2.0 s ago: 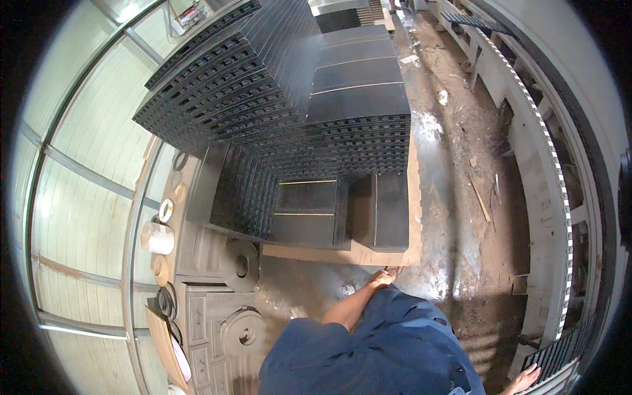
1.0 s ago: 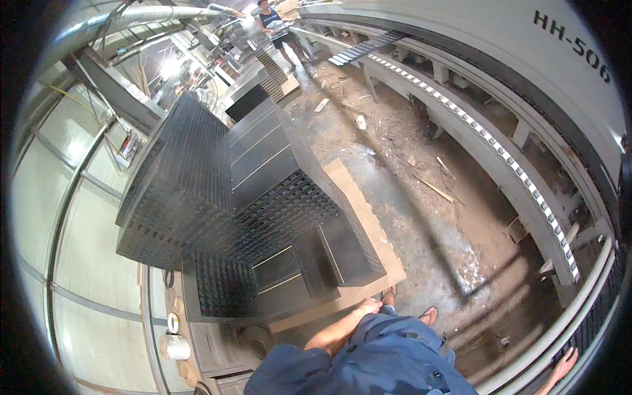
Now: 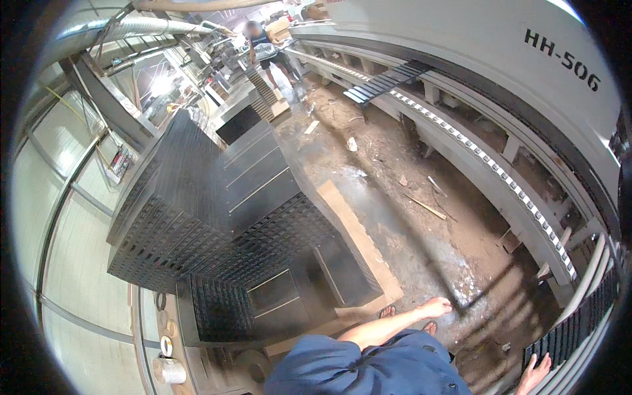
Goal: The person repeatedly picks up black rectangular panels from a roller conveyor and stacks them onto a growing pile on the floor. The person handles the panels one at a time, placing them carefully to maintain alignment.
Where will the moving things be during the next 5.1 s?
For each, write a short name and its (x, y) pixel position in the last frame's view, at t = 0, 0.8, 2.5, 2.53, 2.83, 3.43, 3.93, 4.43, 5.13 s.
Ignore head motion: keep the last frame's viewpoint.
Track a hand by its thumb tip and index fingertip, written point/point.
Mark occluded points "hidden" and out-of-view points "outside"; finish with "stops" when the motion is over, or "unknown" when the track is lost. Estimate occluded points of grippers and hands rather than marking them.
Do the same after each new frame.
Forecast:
black grooved panel: (579, 322) (566, 334) (535, 370) (532, 374) (520, 394) (508, 373) stops
black grooved panel: (385, 82) (385, 82) (385, 82) (385, 82) (385, 82) (385, 82) (567, 226) (581, 256) (605, 296)
left hand: (448, 309)/(447, 306) (405, 309)/(402, 312) (486, 329)/(493, 325) (488, 332)/(495, 328) (498, 343)/(502, 343) (470, 327)/(471, 323) (354, 324)/(355, 328) (382, 308)/(382, 311) (394, 315)/(394, 318)
right hand: (537, 356)/(549, 354) (526, 364)/(538, 364) (520, 392)/(523, 386) outside/(520, 390) outside (547, 285)/(555, 275) (528, 281)/(549, 261) (545, 314)/(568, 291) (557, 355)/(579, 329)

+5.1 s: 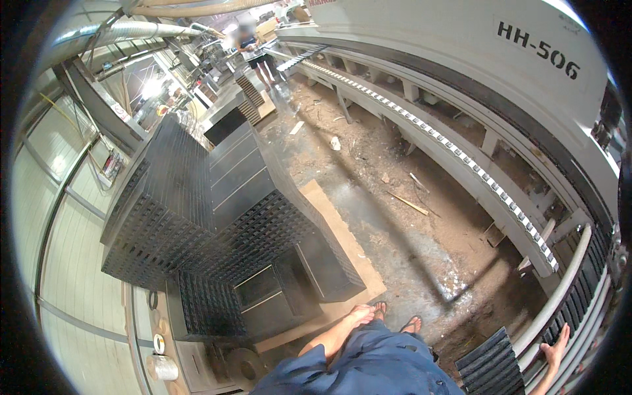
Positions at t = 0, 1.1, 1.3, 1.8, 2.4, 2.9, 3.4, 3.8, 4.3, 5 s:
black grooved panel: (492, 369) (492, 369) (492, 369) (492, 369) hidden hidden hidden (512, 382) outside (491, 350)
black grooved panel: (583, 288) (555, 301) (547, 347) outside outside outside (501, 388) outside outside (474, 350)
left hand: (375, 307)/(375, 310) (480, 343)/(477, 351) (483, 354)/(480, 363) (504, 367)/(500, 368) (506, 367)/(513, 353) (483, 347)/(486, 341) (462, 292)/(468, 285) (495, 289)/(504, 279) (520, 321)/(533, 312) (459, 288)/(464, 277)
right hand: (546, 350)/(568, 323) (488, 347)/(522, 341) (465, 358)/(506, 358) (455, 383)/outside (452, 350)/(443, 344) outside/(466, 391) outside unknown

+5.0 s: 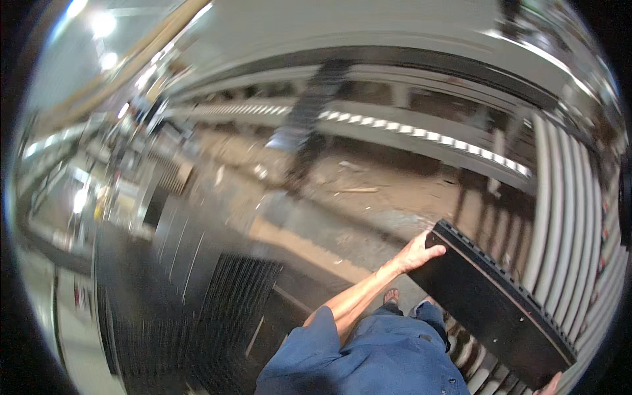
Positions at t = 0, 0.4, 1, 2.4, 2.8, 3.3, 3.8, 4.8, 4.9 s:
black grooved panel: (509, 281) (400, 268) (309, 364) (130, 378) (126, 359) (131, 353) (128, 355) (122, 338) (123, 335)
black grooved panel: (494, 304) (408, 297) (331, 378) (111, 351) (114, 338) (118, 333) (115, 340) (109, 329) (109, 326)
left hand: (443, 251)/(441, 236) (312, 328)/(307, 318) outside outside outside (119, 388)/(125, 391) outside outside/(123, 393) outside/(124, 393)
right hand: (552, 366)/(560, 359) (538, 227)/(534, 219) (363, 286)/(357, 280) (81, 299)/(84, 295) (91, 294)/(94, 289) (96, 296)/(99, 290) (118, 317)/(115, 305) stops

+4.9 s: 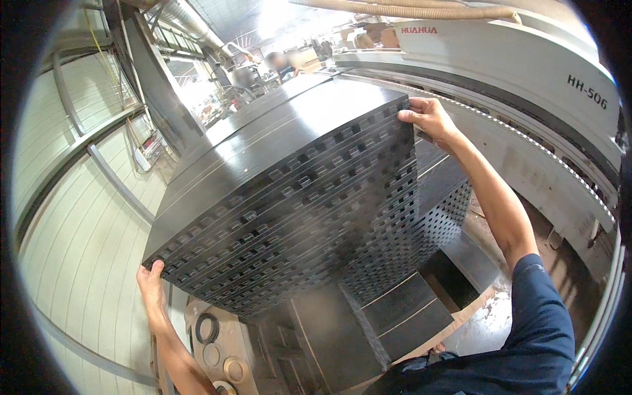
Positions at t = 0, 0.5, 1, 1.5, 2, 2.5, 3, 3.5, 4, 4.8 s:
left hand: (161, 262)/(154, 249) (163, 264)/(161, 256) (172, 278)/(178, 270) (221, 327)/(215, 328) (452, 287)/(448, 283) (518, 282)/(515, 285) (495, 253)/(492, 258) (577, 258)/(574, 262) (592, 291)/(595, 282) (577, 284)/(573, 284)
right hand: (400, 117)/(396, 110) (415, 90)/(396, 100) (418, 166)/(407, 171) (436, 240)/(427, 241) (556, 278)/(551, 281) (598, 317)/(597, 316) unknown

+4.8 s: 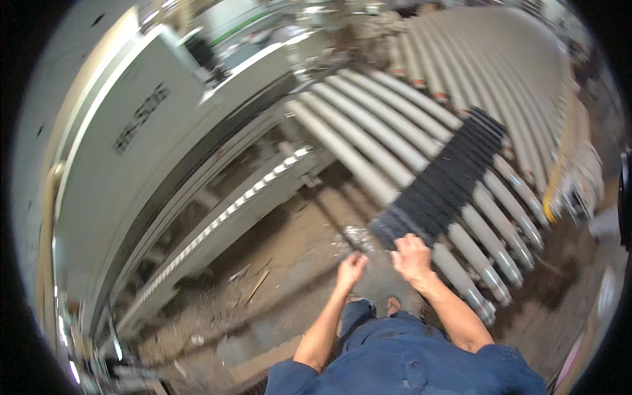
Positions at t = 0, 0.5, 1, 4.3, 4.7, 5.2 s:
black grooved panel: (444, 180) (431, 197) hidden (446, 170) stops
black grooved panel: (115, 336) (115, 336) (115, 336) (115, 336) (115, 336) (194, 233)
left hand: (364, 259)/(361, 259) (340, 328)/(348, 330) (354, 324)/(362, 322) unknown
right hand: (395, 255)/(399, 247) (404, 231)/(407, 222) (347, 240)/(342, 228) (332, 268)/(327, 257) (340, 260)/(339, 249) (340, 252)/(340, 243)

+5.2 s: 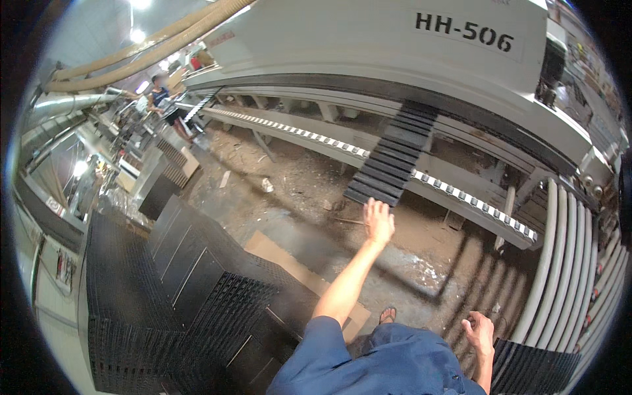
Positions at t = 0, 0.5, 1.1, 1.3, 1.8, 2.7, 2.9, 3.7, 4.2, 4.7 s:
black grooved panel: (395, 153) (430, 175) (486, 207) (526, 211) (562, 236) (587, 259) (590, 263) hidden hidden hidden
left hand: (392, 216)/(385, 205) (425, 234)/(427, 229) (462, 254)/(463, 245) (425, 275)/(426, 266) (357, 324)/(357, 327) (374, 325)/(371, 328) (379, 326)/(378, 330) (499, 286)/(501, 300) (529, 340)/(535, 336) (520, 385)/(539, 371)
right hand: (465, 322)/(471, 316) (463, 310)/(470, 300) (474, 266)/(484, 248) (469, 264)/(479, 250) (499, 278)/(507, 273) (543, 300)/(551, 295) (551, 304)/(560, 300) (483, 345)/(494, 349) (474, 369)/(504, 371) (488, 357)/(503, 371)

